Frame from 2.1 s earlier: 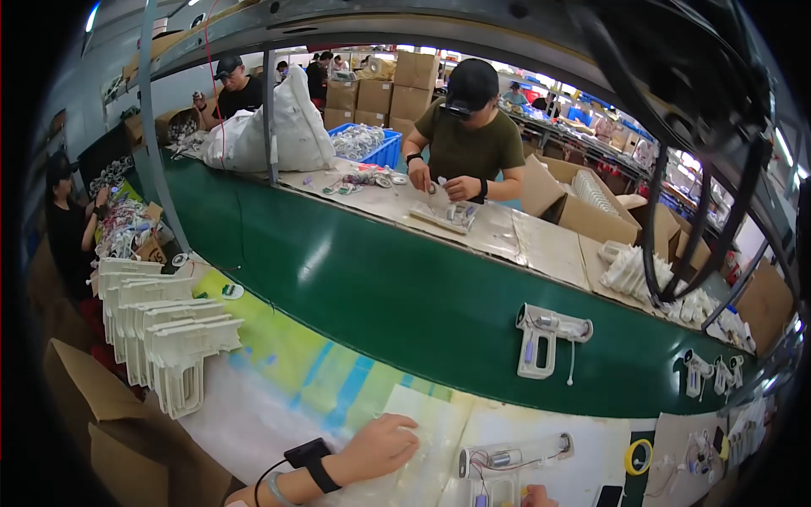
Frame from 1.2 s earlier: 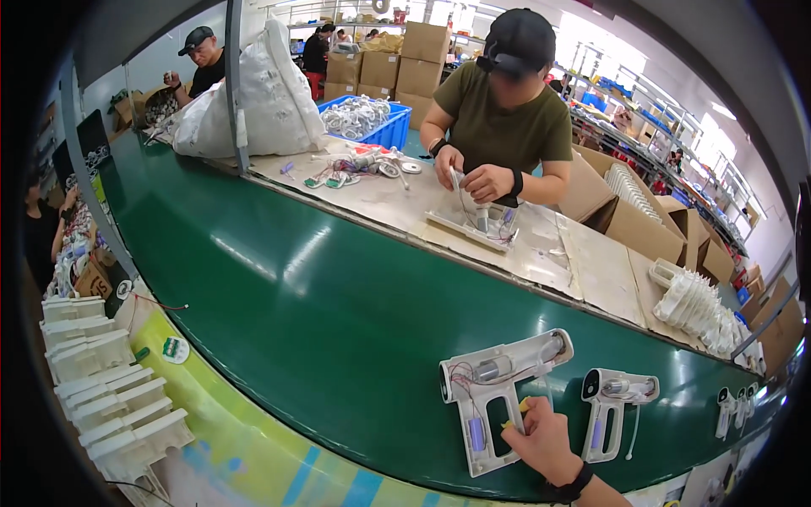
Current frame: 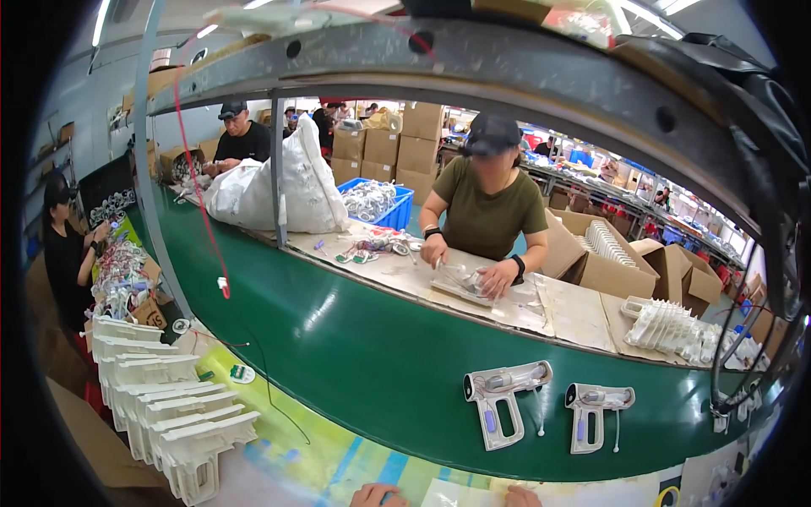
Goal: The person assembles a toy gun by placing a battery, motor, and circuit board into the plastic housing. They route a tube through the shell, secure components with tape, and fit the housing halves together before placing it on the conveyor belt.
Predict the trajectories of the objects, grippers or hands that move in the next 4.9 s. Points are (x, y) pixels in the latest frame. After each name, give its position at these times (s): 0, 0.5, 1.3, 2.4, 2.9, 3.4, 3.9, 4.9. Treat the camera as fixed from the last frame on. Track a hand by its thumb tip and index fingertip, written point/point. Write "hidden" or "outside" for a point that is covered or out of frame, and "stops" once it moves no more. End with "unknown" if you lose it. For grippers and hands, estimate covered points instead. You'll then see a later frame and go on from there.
white plastic gun housing half: (205, 446) (205, 446) (205, 446) (204, 440) outside outside outside outside
left hand: outside outside/(399, 502) (373, 472)/(369, 470) (172, 426)/(167, 417) outside/(298, 497) outside outside outside
right hand: (504, 504)/(511, 489) outside outside outside outside outside unknown

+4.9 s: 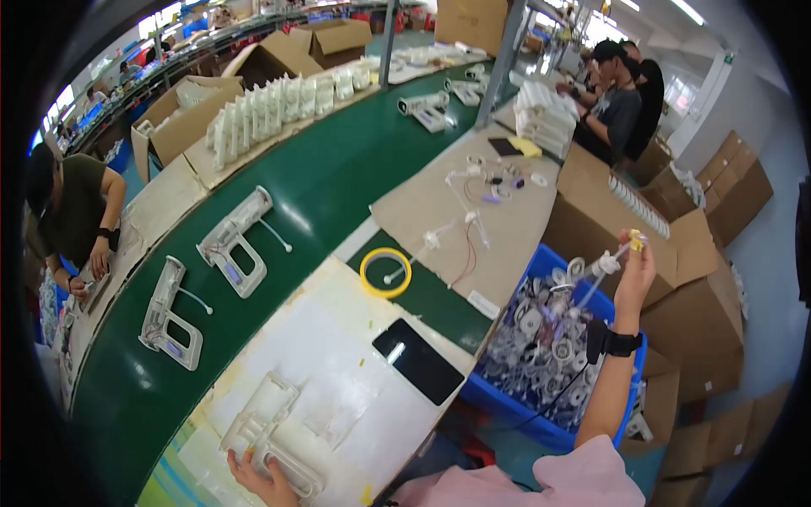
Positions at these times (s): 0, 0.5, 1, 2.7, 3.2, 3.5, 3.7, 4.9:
wired motor, battery, circuit board and tube assembly: (577, 273) (554, 296) (417, 400) (235, 390) (234, 393) (231, 391) (229, 392) (183, 421)
left hand: (274, 451)/(246, 444) (288, 457)/(261, 447) (281, 473)/(239, 441) (221, 441)/(215, 437) (223, 447)/(213, 443) (218, 450)/(209, 446) (217, 453)/(210, 450) (196, 428)/(186, 421)

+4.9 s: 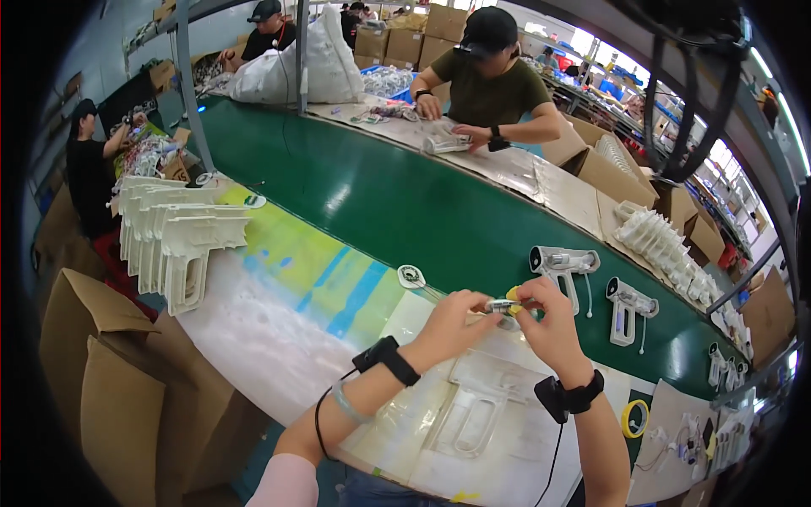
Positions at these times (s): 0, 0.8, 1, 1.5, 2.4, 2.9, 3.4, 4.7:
white plastic gun housing half: (488, 387) (488, 387) (488, 387) (488, 387) (463, 420) (464, 426) (474, 394) (482, 382)
wired motor, battery, circuit board and tube assembly: (501, 307) (552, 306) (555, 312) (547, 347) (498, 347) stops
left hand: (494, 321)/(492, 306) (526, 284)/(537, 268) (531, 275)/(527, 279) (505, 371)/(501, 362) (459, 391)/(468, 346) (458, 393)/(466, 348) (461, 379)/(458, 351) (457, 379)/(453, 353)
right hand: (520, 311)/(517, 297) (587, 290)/(582, 312) (609, 285)/(603, 310) (596, 321)/(588, 344) (467, 367)/(481, 375) (466, 373)/(477, 380) (493, 438)/(493, 418) (472, 411)/(473, 402)

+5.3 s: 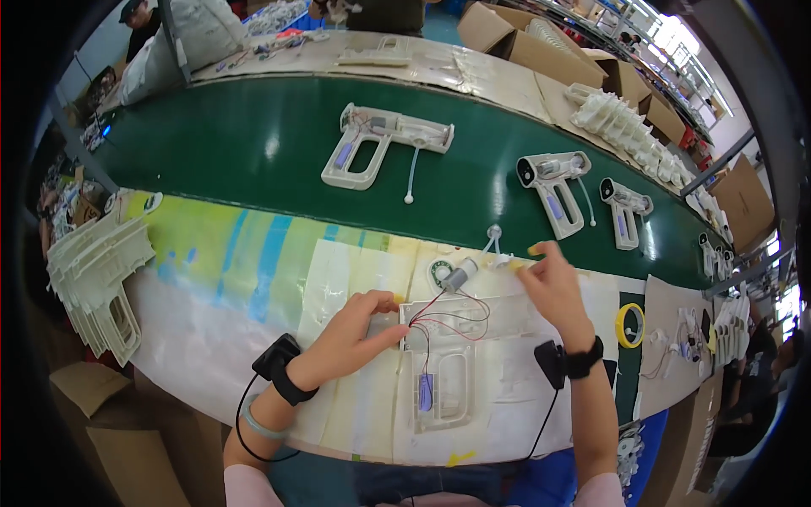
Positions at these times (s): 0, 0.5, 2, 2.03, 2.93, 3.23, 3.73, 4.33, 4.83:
wired motor, battery, circuit board and tube assembly: (459, 275) (474, 310) (461, 305) (461, 306) (415, 265) (411, 251) (409, 265) (409, 267) (452, 319)
left hand: (400, 335)/(395, 300) (396, 335)/(389, 302) (349, 194)/(335, 185) (358, 192)/(344, 181) (406, 192)/(413, 192) (422, 178)/(416, 177) (443, 219)/(428, 209) (355, 241)/(355, 259) (333, 248)/(336, 251)
right hand: (520, 280)/(526, 265) (611, 323)/(622, 292) (588, 318)/(591, 306) (589, 318)/(593, 305) (466, 247)/(472, 225) (471, 239)/(483, 213) (492, 263)/(486, 253) (433, 258)/(412, 249) (496, 324)/(473, 306)

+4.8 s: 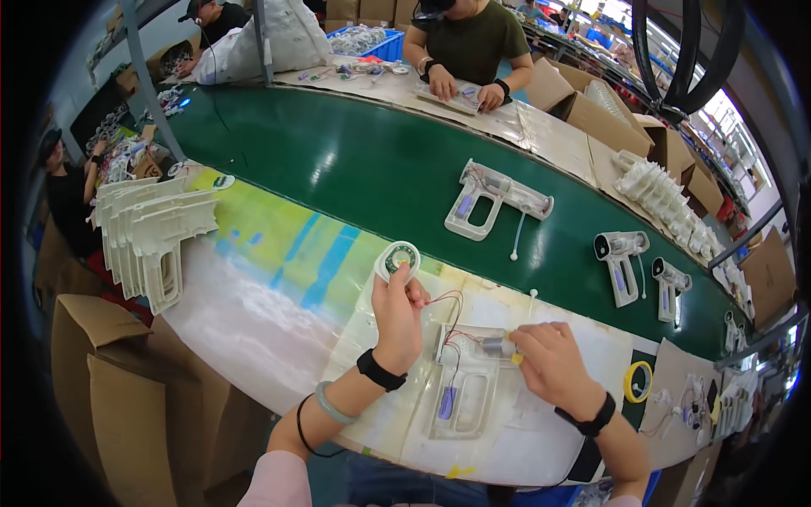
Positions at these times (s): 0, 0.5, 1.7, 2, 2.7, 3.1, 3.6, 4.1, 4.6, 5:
wired motor, battery, circuit board and tube assembly: (494, 346) (482, 344) (496, 379) (500, 388) (504, 389) (491, 335) (500, 324) (493, 339) (478, 332) (533, 361)
left hand: (404, 264)/(406, 268) (423, 268)/(432, 270) (556, 387)/(554, 390) (487, 370)/(496, 362) (521, 364)/(526, 354) (520, 293)/(519, 293) (514, 282)/(510, 279) (521, 302)/(515, 306) (512, 285)/(510, 295) (530, 351)/(517, 349)
right hand: (530, 359)/(514, 339) (520, 359)/(518, 338) (579, 388)/(574, 381) (581, 446)/(580, 437) (522, 420)/(527, 419) (532, 411)/(537, 407) (548, 345)/(558, 330) (466, 383)/(481, 363) (494, 419)/(511, 422) (566, 378)/(575, 378)

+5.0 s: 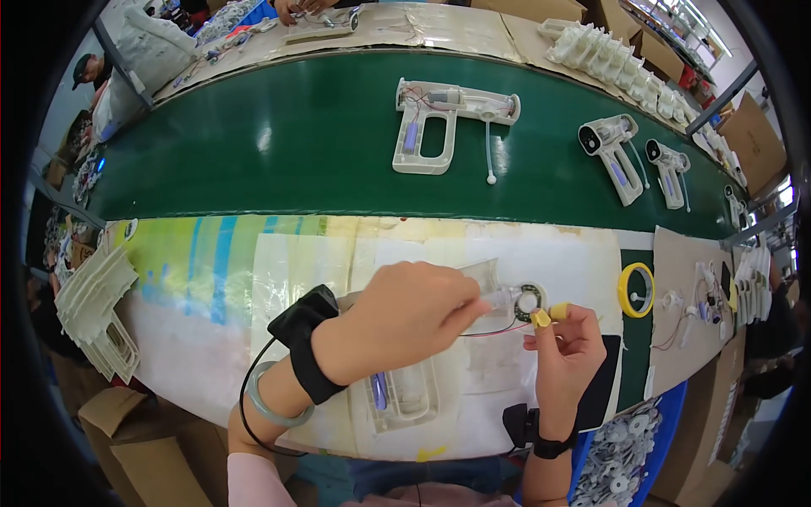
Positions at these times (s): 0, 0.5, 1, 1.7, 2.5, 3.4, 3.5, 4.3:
wired motor, battery, circuit board and tube assembly: (488, 311) (503, 284) (502, 290) (494, 301) (427, 302) (407, 310) (408, 311) (436, 304)
left hand: (476, 305)/(459, 304) (493, 291)/(479, 287) (492, 300)/(479, 294) (478, 312)/(466, 309) (384, 292)/(379, 274) (379, 321)/(386, 307) (378, 315)/(387, 302) (396, 315)/(404, 309)
right hand: (540, 318)/(552, 315) (534, 308)/(541, 299) (533, 316)/(539, 303) (521, 323)/(523, 311) (505, 309)/(510, 294) (487, 335)/(492, 307) (486, 339)/(488, 312) (482, 332)/(490, 305)

